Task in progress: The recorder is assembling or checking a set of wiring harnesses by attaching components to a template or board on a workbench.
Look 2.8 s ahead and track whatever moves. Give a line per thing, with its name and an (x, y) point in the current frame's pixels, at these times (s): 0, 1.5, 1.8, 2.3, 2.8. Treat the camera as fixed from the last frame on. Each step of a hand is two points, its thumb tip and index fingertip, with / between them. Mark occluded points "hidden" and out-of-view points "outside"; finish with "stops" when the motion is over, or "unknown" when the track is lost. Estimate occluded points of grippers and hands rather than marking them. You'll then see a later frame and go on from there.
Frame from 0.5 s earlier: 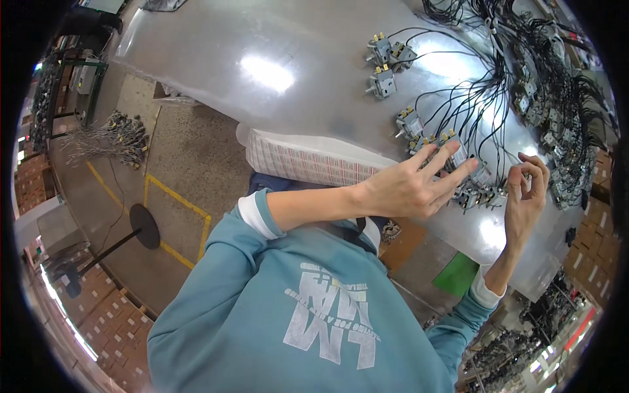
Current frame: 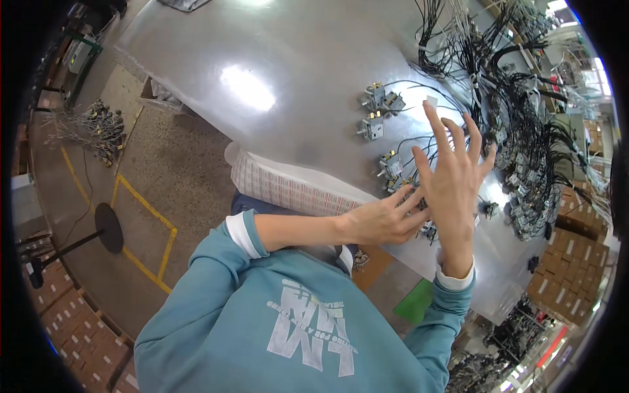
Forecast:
gray metal switch with yellow terminals and black wires: (371, 128) (451, 207) stops
small white sticker label: (431, 101) (496, 190) (471, 197) (458, 202) hidden
right hand: (422, 148)/(430, 103) (445, 214)/(496, 192) (467, 219)/(477, 201) (460, 208)/(460, 206) (455, 209)/(460, 208)

